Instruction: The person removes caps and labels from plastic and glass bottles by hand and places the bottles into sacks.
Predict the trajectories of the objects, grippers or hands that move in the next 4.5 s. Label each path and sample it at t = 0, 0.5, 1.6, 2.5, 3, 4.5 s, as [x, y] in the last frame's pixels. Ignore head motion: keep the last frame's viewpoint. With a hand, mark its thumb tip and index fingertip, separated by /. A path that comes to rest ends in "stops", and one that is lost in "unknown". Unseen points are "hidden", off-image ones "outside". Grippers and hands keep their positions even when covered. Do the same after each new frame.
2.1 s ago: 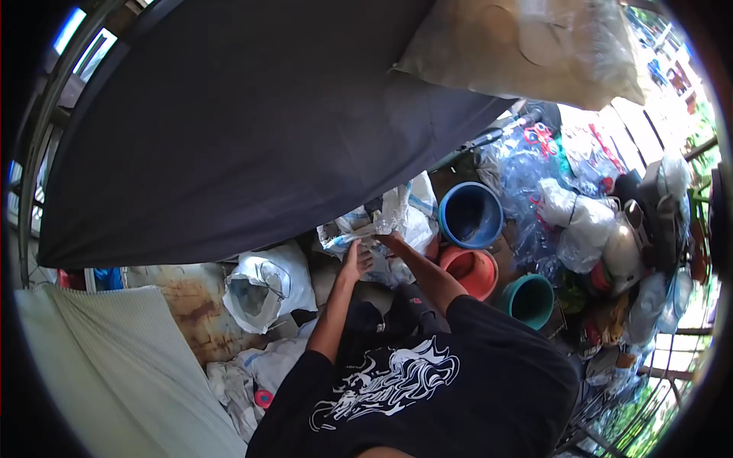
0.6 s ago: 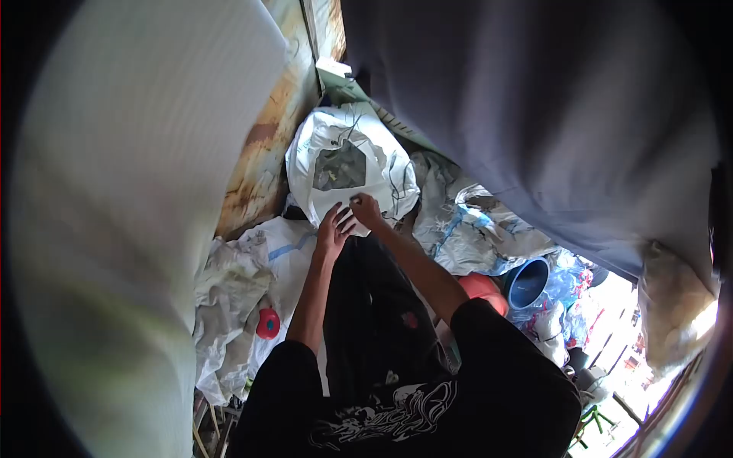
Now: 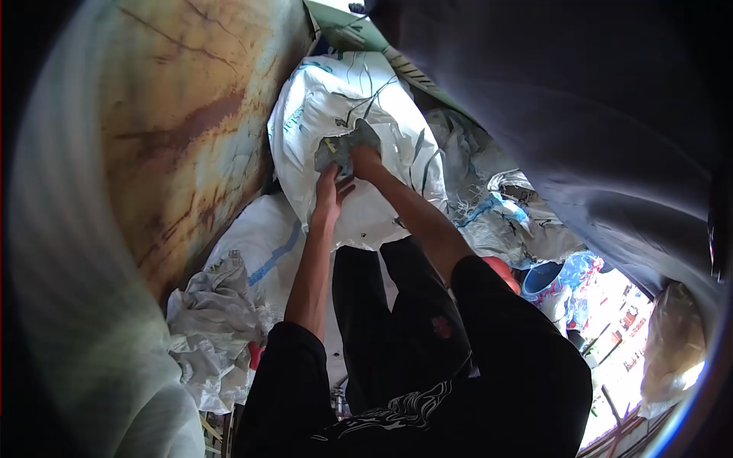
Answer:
clear plastic bottle: hidden [427, 279] outside outside [536, 343] [580, 435]
left hand: [334, 162]/[333, 158] [381, 245]/[360, 218] outside/[569, 457] outside [554, 323]/[547, 325] [612, 421]/[605, 418]
right hand: [357, 163]/[355, 153] [476, 307]/[501, 260] outside outside [531, 362]/[525, 353] [582, 432]/[580, 435]

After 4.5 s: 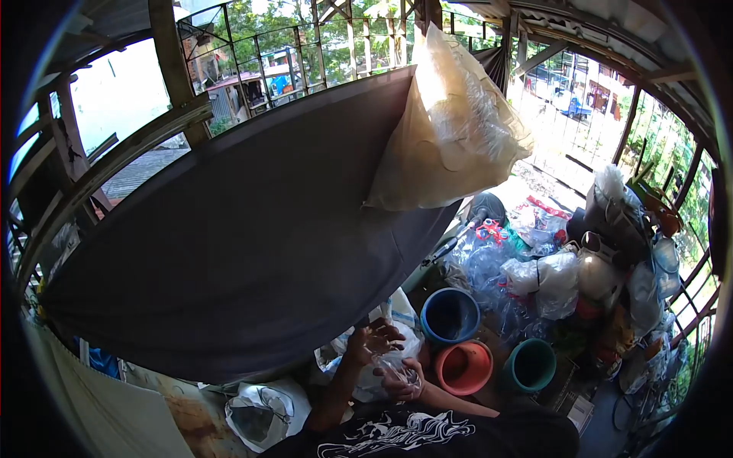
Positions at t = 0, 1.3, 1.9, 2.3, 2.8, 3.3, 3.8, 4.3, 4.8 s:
clear plastic bottle: [388, 369] [371, 359] [373, 361] [373, 361] [371, 348] [371, 359] [377, 366] [374, 360] [370, 368]
left hand: [371, 326]/[386, 331] [350, 337]/[350, 343] [362, 342]/[365, 339] [363, 336]/[365, 338] [367, 331]/[368, 332] [363, 345]/[363, 347] [357, 332]/[373, 321] [370, 336]/[369, 335] [360, 349]/[362, 354]
right hand: [405, 359]/[382, 371] [374, 373]/[384, 353] [377, 369]/[375, 377] [376, 376]/[371, 382] [376, 366]/[382, 347] [378, 382]/[374, 375] [398, 365]/[375, 374] [372, 375]/[374, 378] [368, 380]/[376, 371]

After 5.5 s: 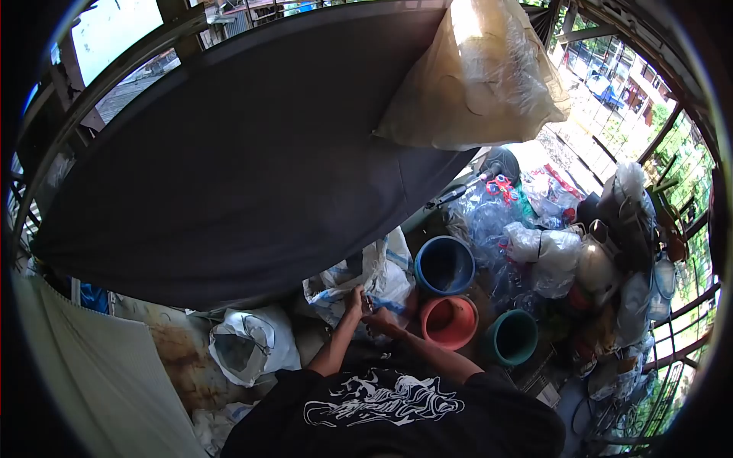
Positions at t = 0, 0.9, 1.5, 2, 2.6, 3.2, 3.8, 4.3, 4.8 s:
clear plastic bottle: [366, 309] [359, 274] hidden hidden hidden hidden hidden hidden hidden
white woven sack with blue stripes: [369, 281] [369, 281] [384, 293] [383, 309] [368, 299] [371, 286] stops
left hand: [363, 286]/[363, 293] [354, 284]/[353, 288] [377, 284]/[378, 272] [400, 323]/[402, 327] [355, 326]/[360, 327] [246, 364]/[252, 365] [251, 363]/[244, 361] stops
right hand: [361, 319]/[367, 320] [357, 283]/[361, 280] [397, 290]/[402, 289] [392, 289]/[405, 283] [355, 317]/[355, 312] [243, 355]/[247, 360] [239, 354]/[237, 351] [245, 350]/[243, 347] [246, 354]/[246, 353]

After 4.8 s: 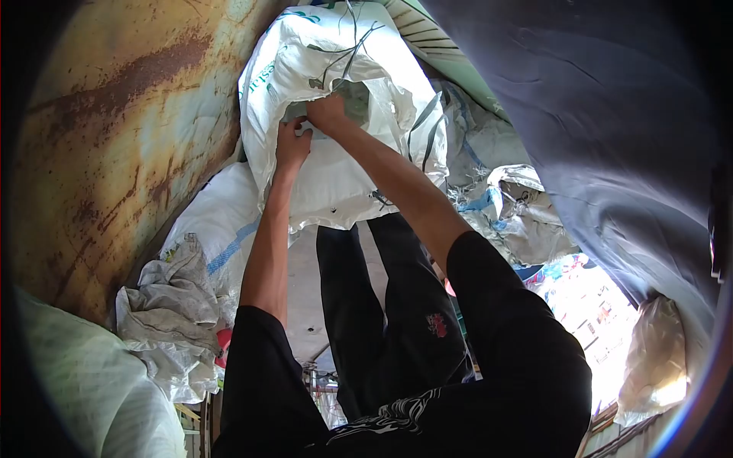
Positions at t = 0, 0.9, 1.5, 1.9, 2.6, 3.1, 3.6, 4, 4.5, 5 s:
clear bottle with green neck ring: hidden [376, 228] outside [486, 408] [528, 442] [547, 447] [574, 457] [579, 416] [560, 370] [579, 406]
left hand: [309, 130]/[304, 118] [338, 186]/[337, 169] outside [525, 385]/[523, 385] [571, 436]/[565, 436] [587, 435]/[579, 439] [597, 453]/[593, 454] [607, 407]/[599, 412] [591, 357]/[584, 359] [605, 406]/[600, 408]
right hand: [311, 104]/[311, 99] [425, 269]/[441, 237] outside [453, 428]/[455, 420] [517, 435]/[520, 428] [528, 448]/[518, 451] outside/[550, 455] [562, 424]/[554, 412] [545, 384]/[545, 367] [552, 412]/[560, 395]

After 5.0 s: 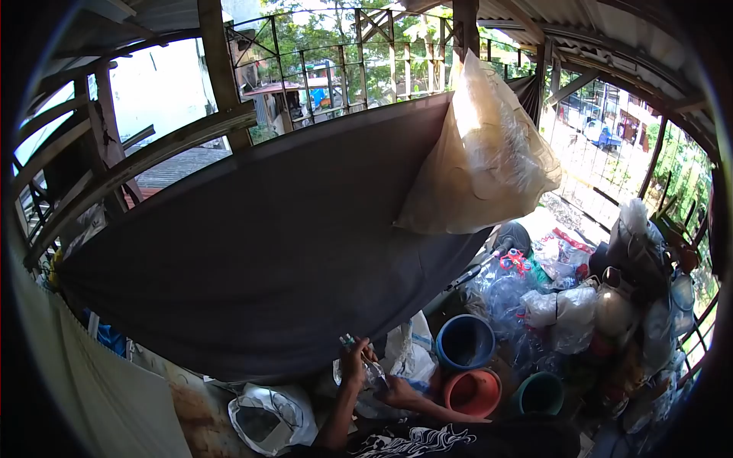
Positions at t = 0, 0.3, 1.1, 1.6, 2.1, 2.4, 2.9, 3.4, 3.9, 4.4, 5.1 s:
clear bottle with green neck ring: [371, 369] [368, 373] [376, 372] [372, 363] [370, 379] [374, 378] [380, 386] [375, 384] [354, 385] [356, 377] [355, 387]
left hand: [364, 340]/[361, 348] [350, 341]/[355, 348] [383, 340]/[374, 350] [357, 339]/[356, 348] [360, 347]/[359, 357] [366, 333]/[363, 345] [362, 338]/[364, 345] [362, 358]/[368, 366] [352, 370]/[358, 381] [362, 368]/[368, 372] [363, 389]/[370, 380]
right hand: [375, 395]/[382, 383] [375, 403]/[373, 398] [378, 398]/[381, 395] [371, 378]/[385, 368] [380, 389]/[385, 377] [384, 398]/[388, 385] [405, 406]/[390, 410] [395, 407]/[368, 416] [366, 427]/[360, 426] [364, 409]/[363, 410] [358, 428]/[349, 421]

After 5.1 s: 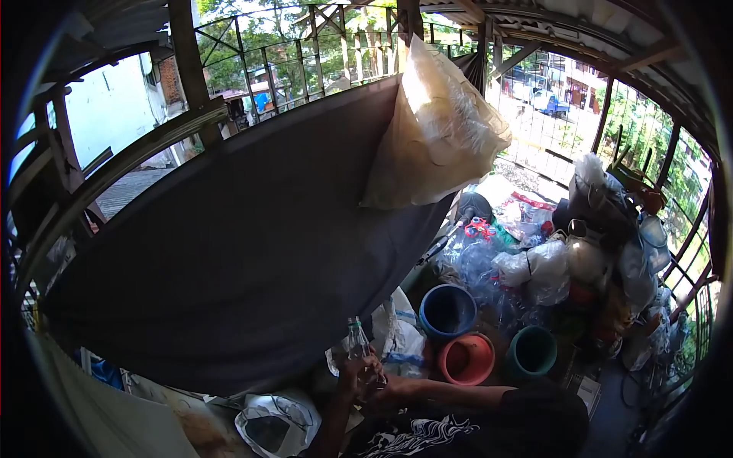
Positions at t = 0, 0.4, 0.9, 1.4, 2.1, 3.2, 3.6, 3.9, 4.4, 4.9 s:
clear bottle with green neck ring: [361, 358] [360, 358] [370, 372] [385, 362] hidden hidden hidden hidden hidden hidden
left hand: [370, 357]/[373, 348] [368, 358]/[368, 349] [370, 364]/[375, 362] [378, 365]/[385, 369] [370, 368]/[377, 367] [269, 443]/[273, 440] [261, 439]/[267, 437] [264, 441]/[271, 442] [268, 444]/[275, 444] [251, 440]/[258, 438]
right hand: [374, 400]/[363, 396] [359, 391]/[357, 388] [371, 393]/[371, 391] [391, 361]/[391, 364] [372, 336]/[370, 340] [272, 427]/[270, 432] [261, 427]/[265, 431] [270, 425]/[269, 423] [272, 425]/[273, 418] [264, 430]/[268, 437]

